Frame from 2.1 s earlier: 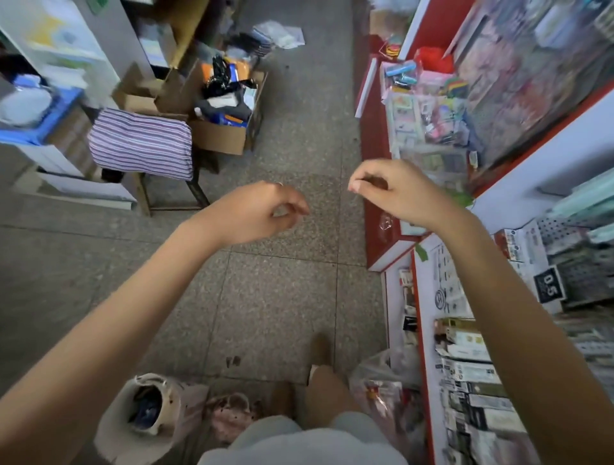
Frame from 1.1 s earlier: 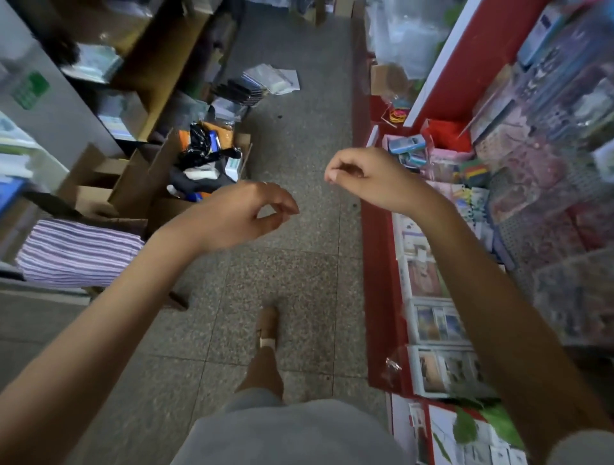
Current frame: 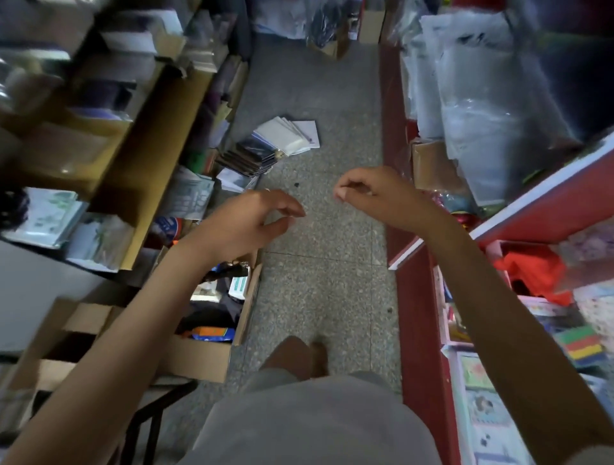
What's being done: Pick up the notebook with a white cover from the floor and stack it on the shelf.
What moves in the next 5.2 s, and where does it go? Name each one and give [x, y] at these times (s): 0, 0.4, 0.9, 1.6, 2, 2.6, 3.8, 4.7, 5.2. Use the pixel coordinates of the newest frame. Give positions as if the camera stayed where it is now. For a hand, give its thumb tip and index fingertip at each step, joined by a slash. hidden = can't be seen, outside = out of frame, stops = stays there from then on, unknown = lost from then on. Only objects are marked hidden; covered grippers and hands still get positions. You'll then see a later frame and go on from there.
left hand: [288, 221]/[302, 215] [255, 103]/[265, 97] [218, 26]/[225, 25] [199, 55]/[204, 43] [222, 158]/[219, 161] [239, 182]/[218, 172] [233, 170]/[232, 182] [229, 181]/[225, 191] [239, 181]/[237, 181]
right hand: [338, 191]/[333, 197] [293, 89]/[289, 97] [251, 19]/[249, 25] [226, 61]/[226, 67] [228, 148]/[225, 150] [231, 173]/[232, 174] [234, 164]/[239, 163] [233, 168]/[233, 169] [231, 183]/[219, 170]

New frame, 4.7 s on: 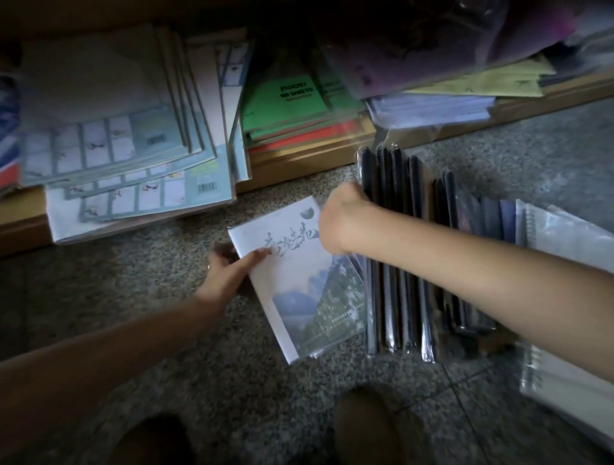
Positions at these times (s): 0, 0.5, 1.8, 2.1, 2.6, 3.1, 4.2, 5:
white notebook with blue-green mountain cover: [299, 280] [292, 278] [272, 288] [243, 300] [225, 294] [183, 295] [172, 267] outside
stack of white illustrated notebooks: [310, 340] [317, 350] [305, 357] [279, 367] [253, 368] [197, 367] hidden hidden
bunch of black and brown wrapped notebooks: [403, 257] [376, 253] [319, 246] [244, 252] [231, 276] hidden hidden hidden
left hand: [272, 248]/[249, 245] [291, 286]/[294, 270] [255, 270]/[265, 260] [222, 290]/[233, 280] [197, 287]/[202, 277] [132, 272]/[142, 273] [138, 354]/[81, 339] unknown
right hand: [332, 231]/[338, 229] [269, 258]/[306, 188] [237, 210]/[260, 214] [190, 222]/[226, 228] [203, 275]/[255, 219] [177, 291]/[183, 278] [230, 298]/[221, 276] unknown

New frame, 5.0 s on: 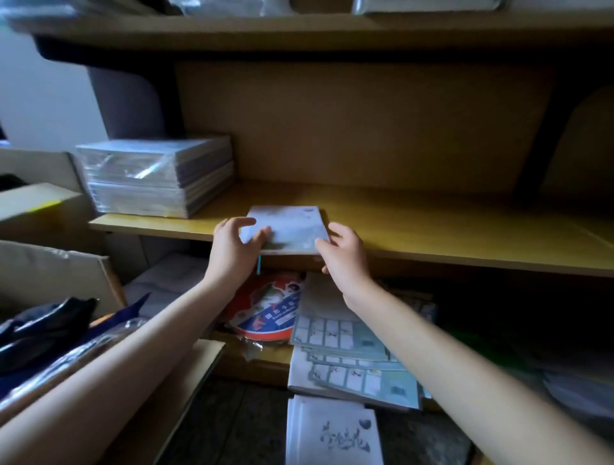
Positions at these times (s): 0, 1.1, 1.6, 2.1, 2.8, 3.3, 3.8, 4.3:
white notebook with blue-green mountain cover: [285, 228] [256, 205] [253, 198] [249, 192] [249, 197] stops
white notebook with blue-green mountain cover: [338, 437] [338, 437] [338, 437] [338, 437] [338, 437] outside [359, 446] [377, 307]
left hand: [267, 223]/[257, 220] [304, 240]/[279, 215] [305, 234]/[273, 208] [307, 211]/[274, 211] [332, 311]/[333, 284] outside [340, 452]/[335, 443] [339, 327]/[339, 313]
right hand: [317, 237]/[328, 218] [306, 262]/[303, 238] [319, 258]/[308, 234] [321, 268]/[309, 227] [357, 348]/[342, 332] outside outside/[390, 451] [419, 313]/[414, 300]

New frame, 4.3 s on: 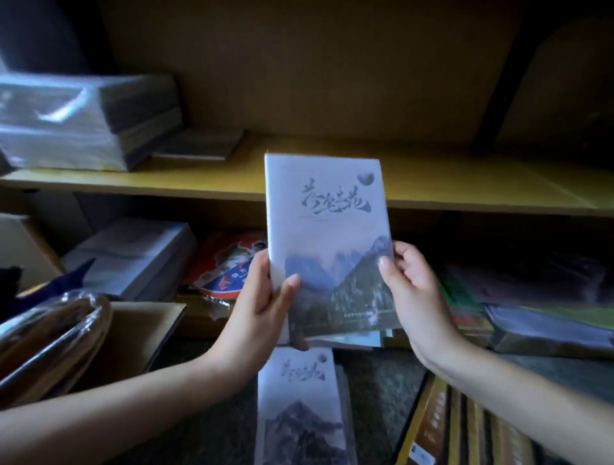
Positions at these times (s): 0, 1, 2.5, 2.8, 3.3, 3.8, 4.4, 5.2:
white notebook with blue-green mountain cover: [331, 245] [184, 136] [198, 135] [197, 135] [196, 136] stops
white notebook with gray mountain cover: [302, 412] [302, 412] [302, 412] [302, 412] [302, 412] [302, 412] [305, 412] [351, 388]
left hand: [297, 273]/[297, 260] [171, 150]/[157, 127] [221, 162]/[193, 153] [224, 162]/[193, 146] [228, 176]/[225, 170] [284, 262]/[286, 245] [282, 431]/[270, 406] [330, 387]/[330, 365]
right hand: [379, 256]/[374, 244] [217, 161]/[221, 163] [226, 208]/[228, 173] [228, 215]/[227, 173] [233, 222]/[228, 174] [335, 315]/[330, 323] [331, 427]/[335, 420] [377, 428]/[382, 413]

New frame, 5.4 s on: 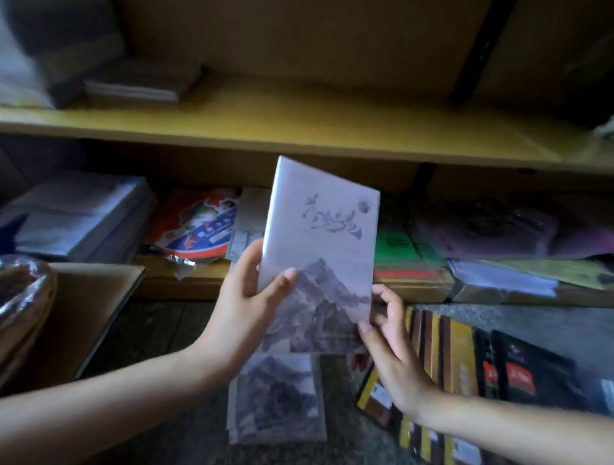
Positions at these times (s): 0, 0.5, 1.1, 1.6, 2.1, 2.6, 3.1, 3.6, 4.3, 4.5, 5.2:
white notebook with gray mountain cover: [319, 259] [225, 93] [142, 71] [126, 66] [135, 62] [137, 61] [138, 64] [142, 75] stops
pair of white mountain-cover notebooks: [277, 388] [277, 388] [277, 388] [277, 388] [277, 388] [277, 388] [277, 388] [277, 388] [279, 369] [286, 369] [290, 365]
left hand: [295, 269]/[294, 242] [201, 102]/[172, 56] [99, 104]/[122, 92] [126, 125]/[145, 102] [124, 109]/[123, 82] [134, 114]/[131, 79] [137, 111]/[131, 78] [216, 171]/[232, 146] [260, 372]/[257, 373] [272, 360]/[268, 363] [277, 372]/[261, 354]
right hand: [359, 317]/[364, 290] [286, 146]/[275, 126] [195, 95]/[200, 92] [195, 90]/[172, 87] [186, 100]/[158, 79] [168, 98]/[157, 84] [166, 104]/[178, 92] [255, 231]/[246, 232] [311, 386]/[306, 379] [305, 391]/[311, 381] [311, 389]/[324, 378]

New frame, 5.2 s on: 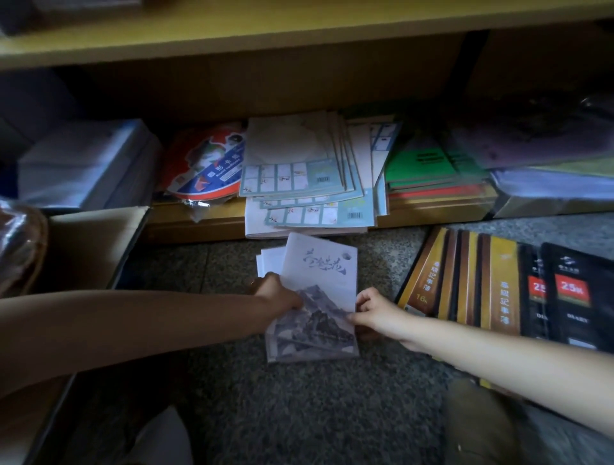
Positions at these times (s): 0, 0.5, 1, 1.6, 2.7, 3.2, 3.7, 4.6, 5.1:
pair of white mountain-cover notebooks: [317, 294] [329, 306] [371, 291] outside outside outside outside outside outside
left hand: [305, 301]/[287, 287] [317, 313]/[306, 303] [358, 300]/[345, 285] outside outside outside outside outside [291, 278]/[285, 266]
right hand: [340, 315]/[353, 305] [348, 329]/[357, 323] [391, 350]/[394, 312] [293, 53]/outside outside outside outside [181, 17]/[167, 17] [352, 260]/[346, 261]

